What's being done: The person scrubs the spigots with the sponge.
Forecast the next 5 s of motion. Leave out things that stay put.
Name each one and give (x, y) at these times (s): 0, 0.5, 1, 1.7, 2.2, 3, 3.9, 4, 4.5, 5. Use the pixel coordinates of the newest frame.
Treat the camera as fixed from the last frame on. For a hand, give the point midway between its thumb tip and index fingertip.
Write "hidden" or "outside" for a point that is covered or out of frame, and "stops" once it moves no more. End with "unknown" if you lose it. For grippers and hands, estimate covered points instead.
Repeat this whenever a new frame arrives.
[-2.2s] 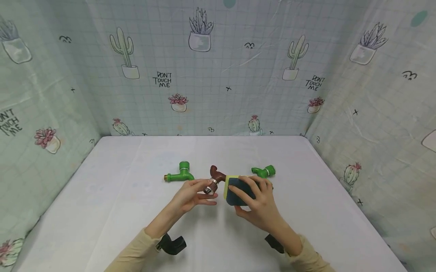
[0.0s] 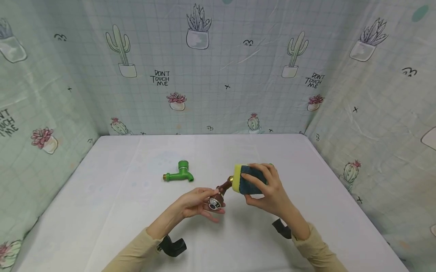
brown spigot: (221, 191) (219, 185) (225, 201) (219, 202) (218, 200) (216, 194) (216, 196) (216, 195) (216, 190) (219, 194)
yellow and blue sponge: (248, 180) (244, 183) (235, 184) (238, 188) (239, 190) (237, 195) (238, 187) (238, 188) (239, 190) (236, 194)
left hand: (219, 194) (215, 190) (221, 187) (218, 198) (219, 191) (216, 189) (217, 190) (216, 190) (213, 182) (219, 188)
right hand: (243, 185) (239, 188) (234, 188) (232, 193) (232, 197) (230, 202) (231, 193) (231, 194) (232, 196) (230, 200)

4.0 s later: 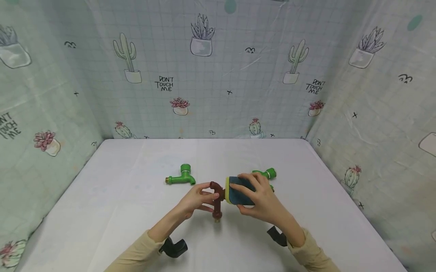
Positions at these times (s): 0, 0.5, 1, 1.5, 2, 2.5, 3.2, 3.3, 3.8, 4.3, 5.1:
brown spigot: (218, 198) (218, 193) (221, 197) (220, 200) (217, 188) (215, 188) (219, 191) (218, 190) (219, 192) (220, 188) (218, 194)

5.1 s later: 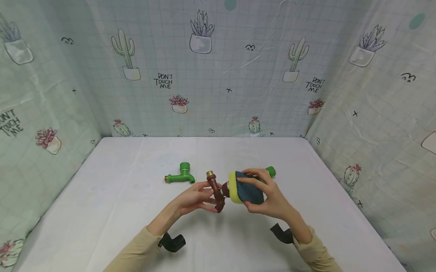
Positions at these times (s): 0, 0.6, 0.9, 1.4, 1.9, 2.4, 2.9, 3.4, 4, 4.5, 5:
brown spigot: (218, 193) (216, 198) (217, 199) (217, 198) (214, 194) (203, 188) (189, 191) (187, 202) (182, 197) stops
yellow and blue sponge: (245, 187) (239, 194) (237, 193) (241, 195) (250, 188) (254, 189) (252, 190) (253, 190) (251, 190) (254, 191) (261, 191)
left hand: (218, 190) (218, 195) (219, 195) (220, 195) (209, 182) (194, 182) (179, 188) (172, 195) (164, 195) (164, 195) (160, 189)
right hand: (240, 192) (232, 200) (230, 201) (235, 201) (244, 193) (248, 194) (246, 194) (246, 194) (244, 194) (247, 194) (253, 194)

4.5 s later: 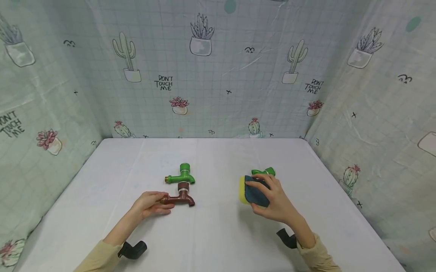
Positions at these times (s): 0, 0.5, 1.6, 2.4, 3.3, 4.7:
green spigot: (266, 172) (266, 172) (266, 172) (266, 172) (266, 181) (247, 187)
yellow and blue sponge: (253, 191) (260, 191) (294, 193) (300, 192) (300, 193) (262, 187)
left hand: (164, 196) (161, 189) (228, 169) (272, 179) (269, 188) (239, 181)
right hand: (247, 194) (253, 194) (288, 195) (297, 194) (297, 194) (256, 191)

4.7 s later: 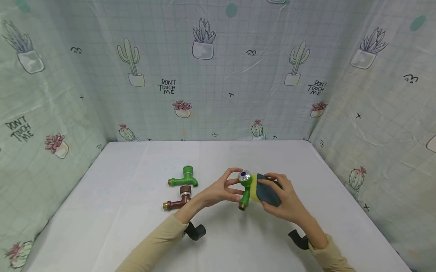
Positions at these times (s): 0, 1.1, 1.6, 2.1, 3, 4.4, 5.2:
green spigot: (246, 190) (231, 189) (229, 189) (233, 191) (228, 185) (231, 188) (232, 191)
yellow and blue sponge: (265, 190) (246, 189) (244, 192) (250, 182) (244, 191) (248, 185) (251, 179)
left hand: (242, 183) (223, 180) (221, 182) (221, 182) (217, 179) (221, 182) (225, 187)
right hand: (259, 193) (239, 192) (237, 194) (245, 184) (237, 196) (241, 191) (245, 184)

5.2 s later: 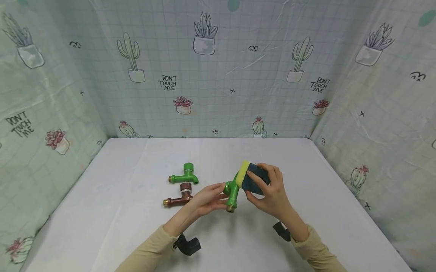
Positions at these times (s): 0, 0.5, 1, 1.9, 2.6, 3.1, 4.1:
yellow and blue sponge: (252, 178) (251, 181) (252, 179) (247, 188) (257, 182) (250, 185) (253, 174)
left hand: (226, 185) (234, 186) (232, 184) (228, 179) (225, 178) (230, 188) (231, 195)
right hand: (246, 183) (245, 185) (245, 183) (240, 193) (250, 185) (241, 189) (245, 178)

